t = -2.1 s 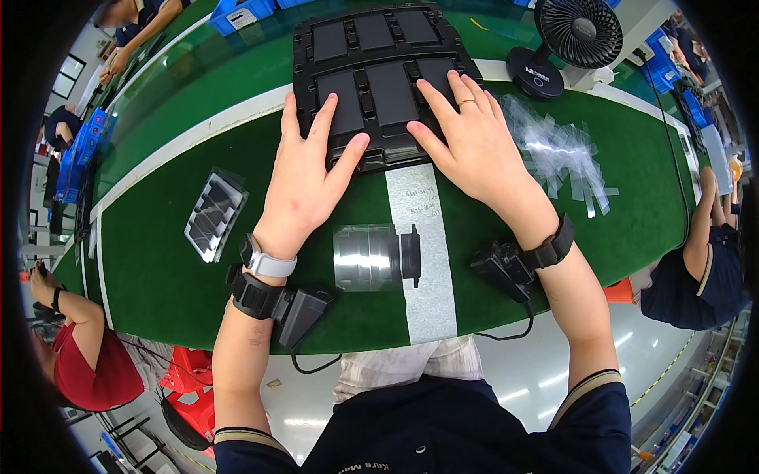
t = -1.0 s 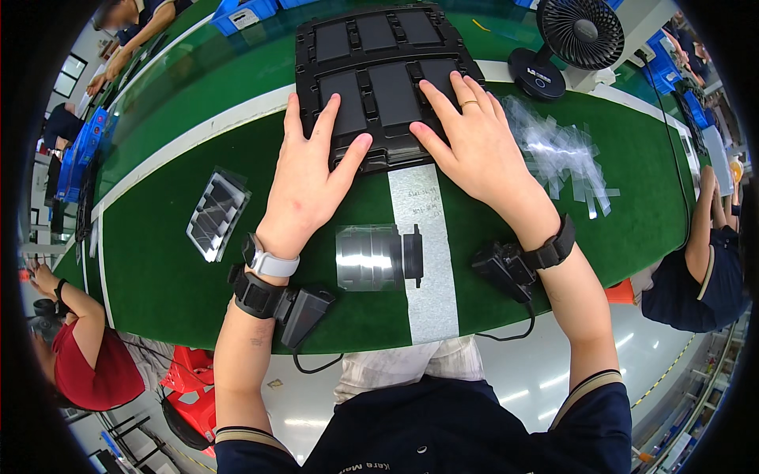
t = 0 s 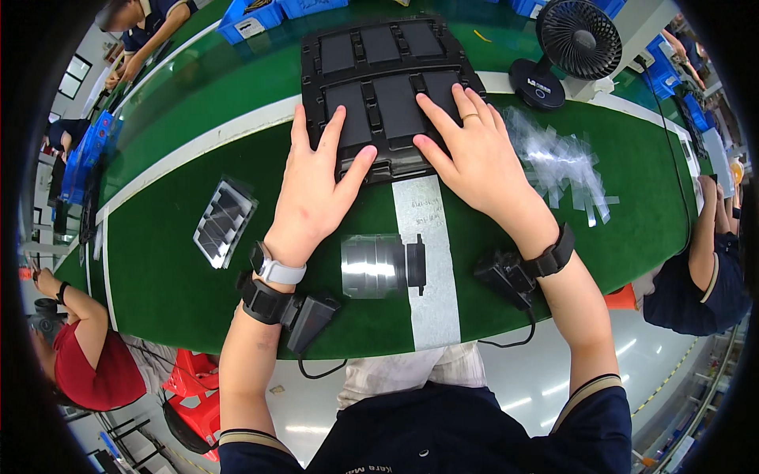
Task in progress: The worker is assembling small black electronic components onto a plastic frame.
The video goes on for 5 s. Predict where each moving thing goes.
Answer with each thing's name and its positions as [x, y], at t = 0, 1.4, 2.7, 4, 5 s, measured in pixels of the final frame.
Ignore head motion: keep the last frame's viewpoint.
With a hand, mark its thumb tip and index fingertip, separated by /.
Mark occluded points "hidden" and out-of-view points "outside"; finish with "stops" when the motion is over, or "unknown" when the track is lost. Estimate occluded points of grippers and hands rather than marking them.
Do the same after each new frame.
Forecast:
right hand: [421, 138]/[428, 95] [398, 148]/[410, 105] [371, 208]/[388, 203] [383, 188]/[380, 183] [381, 191]/[383, 187]

